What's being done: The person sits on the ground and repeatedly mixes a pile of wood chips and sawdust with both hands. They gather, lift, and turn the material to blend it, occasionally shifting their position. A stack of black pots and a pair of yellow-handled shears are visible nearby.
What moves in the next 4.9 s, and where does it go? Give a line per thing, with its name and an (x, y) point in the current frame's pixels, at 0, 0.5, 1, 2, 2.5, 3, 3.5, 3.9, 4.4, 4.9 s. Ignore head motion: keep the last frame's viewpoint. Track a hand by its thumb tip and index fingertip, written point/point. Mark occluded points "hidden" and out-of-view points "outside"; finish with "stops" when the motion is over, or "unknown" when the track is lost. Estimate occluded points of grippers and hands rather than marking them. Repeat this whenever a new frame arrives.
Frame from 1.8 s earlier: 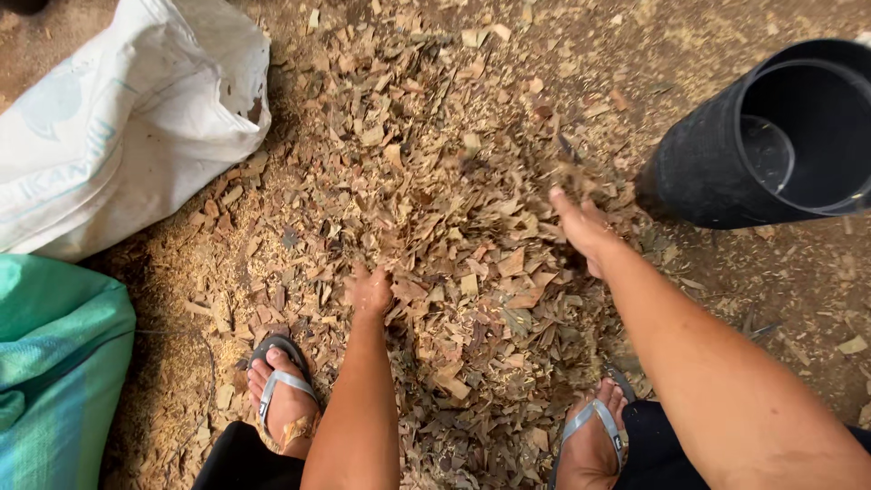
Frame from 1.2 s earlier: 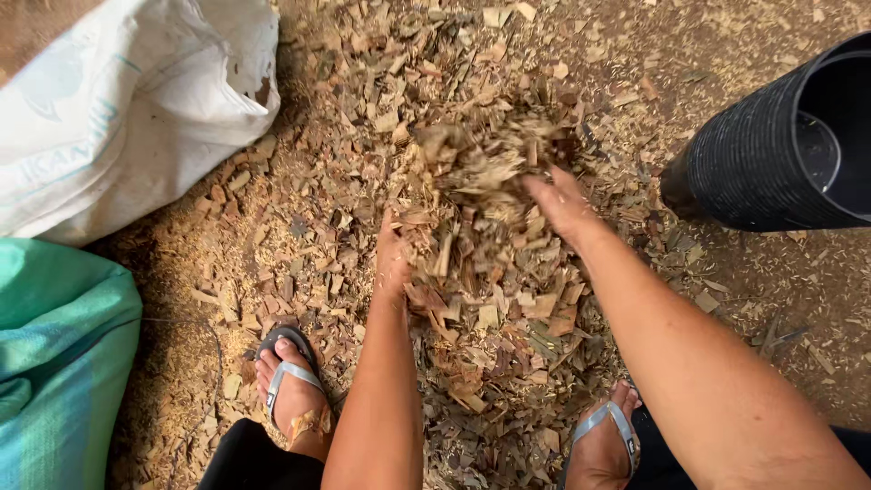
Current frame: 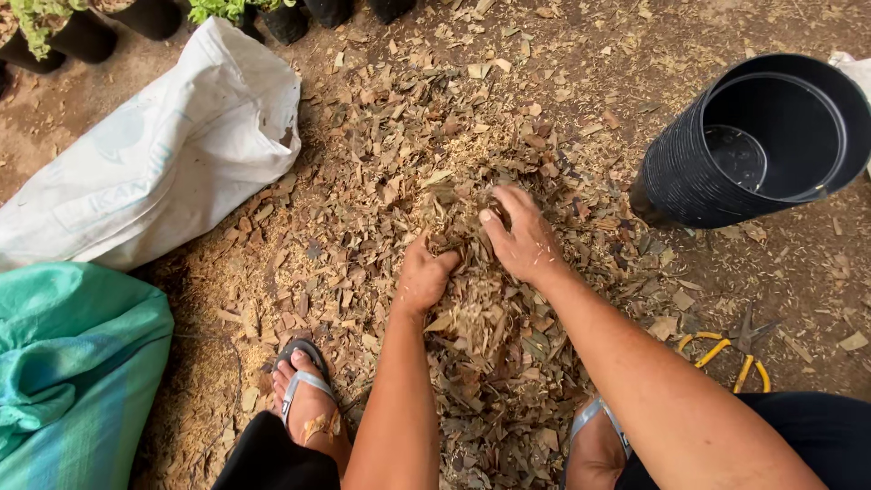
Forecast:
pile of wood chips and sawdust: (470, 238) (462, 216) (472, 233) (458, 227) (462, 251) (469, 242) (459, 277) (467, 284) (457, 249) (458, 257)
left hand: (456, 255)/(458, 230) (457, 205)/(460, 215) (429, 221)/(431, 221) (418, 200)/(415, 183) (395, 296)/(371, 304) (391, 272)/(404, 275) (373, 374)/(378, 403) (405, 344)/(420, 347) (364, 260)/(381, 254) (452, 362)/(463, 373)
right hand: (481, 214)/(493, 185) (463, 187)/(472, 185) (515, 187)/(518, 199) (489, 185)/(483, 170) (543, 236)/(578, 233) (520, 229)/(536, 229) (571, 281)/(589, 295) (539, 275)/(541, 285) (556, 208)/(550, 200) (494, 331)/(517, 324)

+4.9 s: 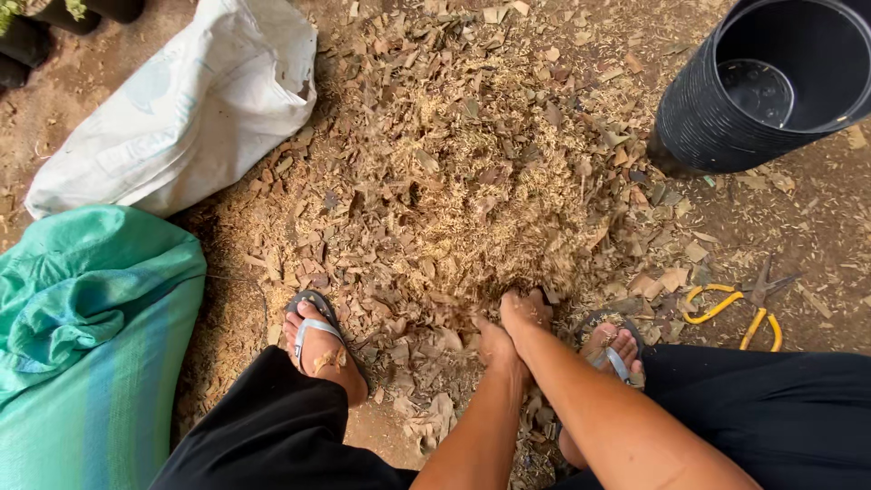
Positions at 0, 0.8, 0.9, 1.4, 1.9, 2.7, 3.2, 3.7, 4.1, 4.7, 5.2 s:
pile of wood chips and sawdust: (483, 218) (483, 194) (484, 204) (476, 217) (462, 207) (490, 183) (484, 184) (489, 173) (487, 175) (490, 167) (489, 179)
left hand: (472, 318)/(484, 332) (375, 161)/(361, 130) (354, 187)/(328, 184) (380, 240)/(366, 252) (400, 235)/(415, 233) (456, 198)/(427, 182) (472, 195)/(481, 196) (477, 166)/(494, 161) (482, 170)/(487, 175) (486, 170)/(497, 191) (497, 184)/(469, 186)
right hand: (516, 291)/(541, 287) (582, 114)/(612, 103) (603, 149)/(638, 144) (567, 243)/(600, 261) (492, 202)/(480, 211) (543, 178)/(570, 178) (519, 174)/(504, 174) (494, 168)/(504, 163) (503, 158)/(503, 159) (505, 181)/(490, 191) (514, 160)/(507, 151)

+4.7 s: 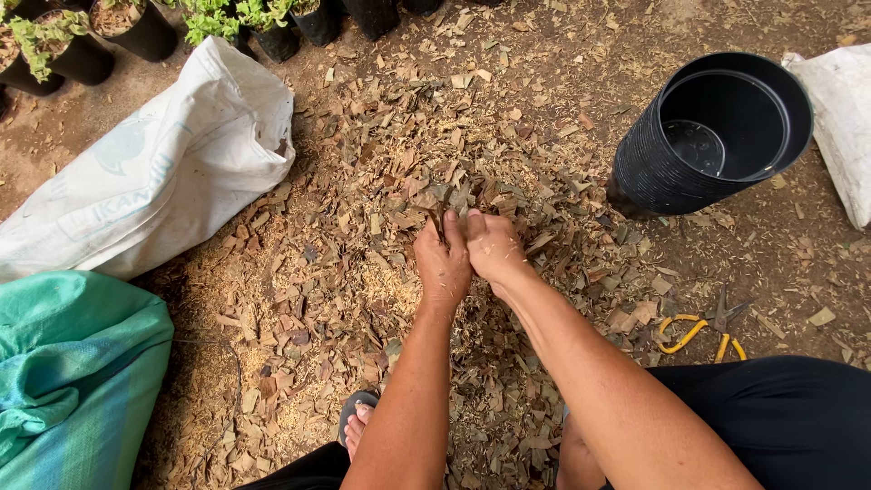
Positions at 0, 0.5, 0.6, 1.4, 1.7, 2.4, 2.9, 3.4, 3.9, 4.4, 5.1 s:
pile of wood chips and sawdust: (456, 211) (456, 223) (451, 226) (455, 215) (454, 223) (459, 256) (446, 235) (455, 214) (457, 216) (450, 214) (437, 227)
left hand: (453, 214)/(463, 233) (464, 227)/(437, 229) (463, 222)/(439, 220) (450, 209)/(462, 230) (437, 221)/(441, 233) (378, 289)/(367, 301) (428, 251)/(397, 249) (437, 225)/(441, 234) (462, 228)/(467, 220) (424, 206)/(445, 242) (386, 218)/(413, 217)
right hand: (470, 223)/(457, 233) (478, 205)/(470, 196) (468, 207)/(470, 220) (466, 219)/(462, 241) (467, 218)/(466, 219) (525, 286)/(556, 290) (465, 268)/(469, 268) (479, 203)/(478, 189) (468, 207)/(463, 206) (459, 210)/(460, 205) (441, 261)/(440, 210)

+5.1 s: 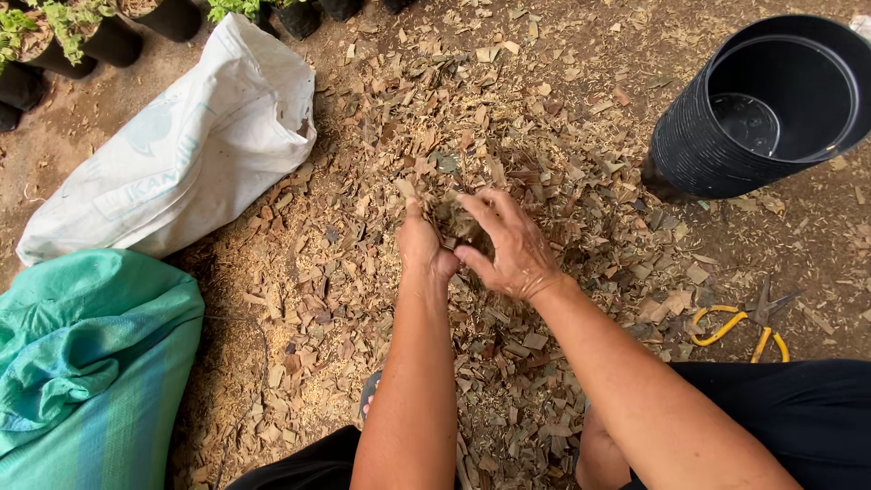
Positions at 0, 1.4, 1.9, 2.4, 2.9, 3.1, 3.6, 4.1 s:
pile of wood chips and sawdust: (460, 215) (498, 226) (471, 216) (486, 210) (483, 228) (483, 225) (470, 218) (475, 216)
left hand: (407, 205)/(435, 204) (467, 237)/(448, 228) (455, 216)/(460, 227) (496, 227)/(497, 223) (490, 244)/(485, 241) (491, 249)/(490, 249) (447, 210)/(470, 214) (457, 207)/(483, 229)
right hand: (464, 252)/(464, 198) (507, 263)/(512, 250) (484, 211)/(494, 187) (501, 185)/(507, 199) (483, 206)/(491, 185) (481, 209)/(478, 201) (467, 239)/(484, 209) (499, 191)/(510, 164)

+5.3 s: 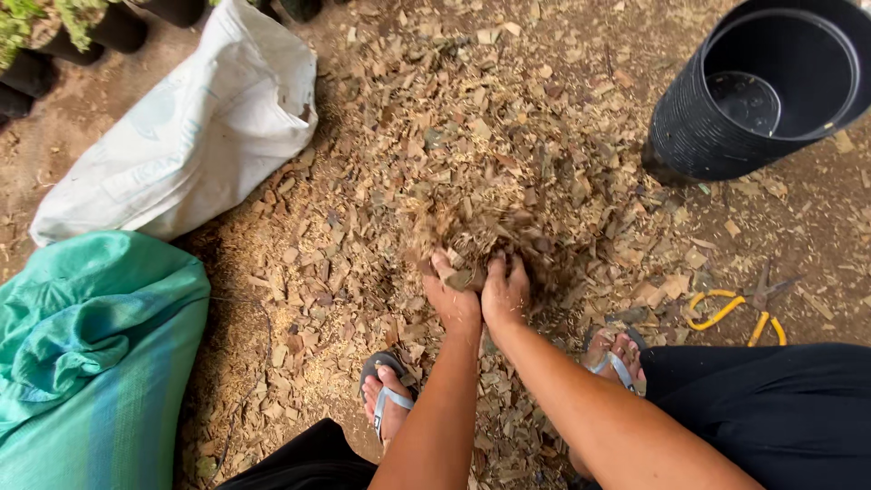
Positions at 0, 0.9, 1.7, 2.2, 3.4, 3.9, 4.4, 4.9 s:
pile of wood chips and sawdust: (479, 225) (464, 190) (470, 198) (481, 205) (464, 211) (476, 204) (479, 223) (484, 212)
left hand: (439, 259)/(449, 259) (463, 196)/(474, 198) (479, 213)/(465, 196) (476, 203)/(478, 200) (430, 189)/(454, 210) (438, 188)/(447, 198) (443, 198)/(463, 197) (461, 199)/(472, 203)
right hand: (499, 256)/(507, 252) (476, 182)/(487, 138) (474, 191)/(484, 159) (503, 169)/(501, 174) (451, 229)/(452, 201) (495, 170)/(498, 172) (485, 248)/(498, 202) (499, 188)/(492, 195)

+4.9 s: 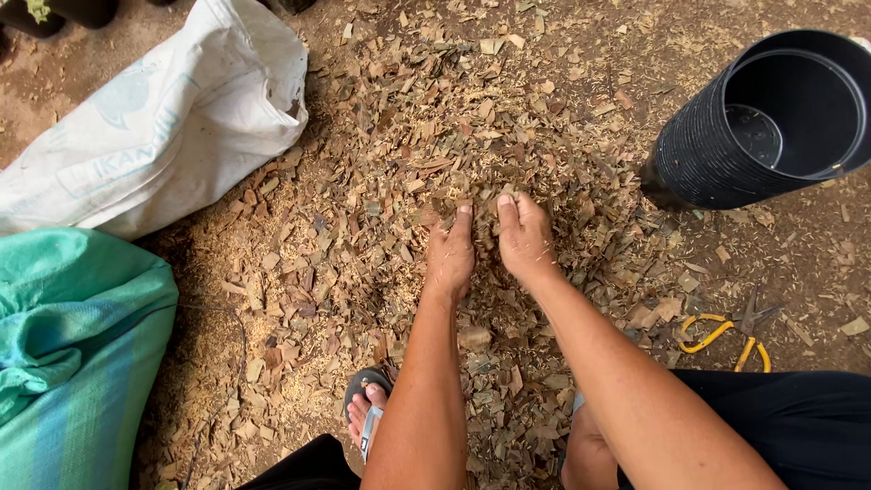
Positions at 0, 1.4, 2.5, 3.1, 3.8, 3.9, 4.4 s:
pile of wood chips and sawdust: (482, 218) (494, 221) (492, 251) (493, 246) (492, 200) (495, 196) (501, 184)
left hand: (460, 204)/(467, 208) (494, 208)/(493, 196) (440, 322)/(417, 329) (508, 301)/(516, 309) (486, 211)/(466, 167) (502, 200)/(467, 165) (491, 180)/(502, 168)
right hand: (499, 195)/(491, 202) (538, 175)/(529, 171) (606, 273)/(619, 243) (549, 299)/(544, 301) (505, 153)/(490, 162) (515, 139)/(510, 161) (521, 133)/(531, 111)

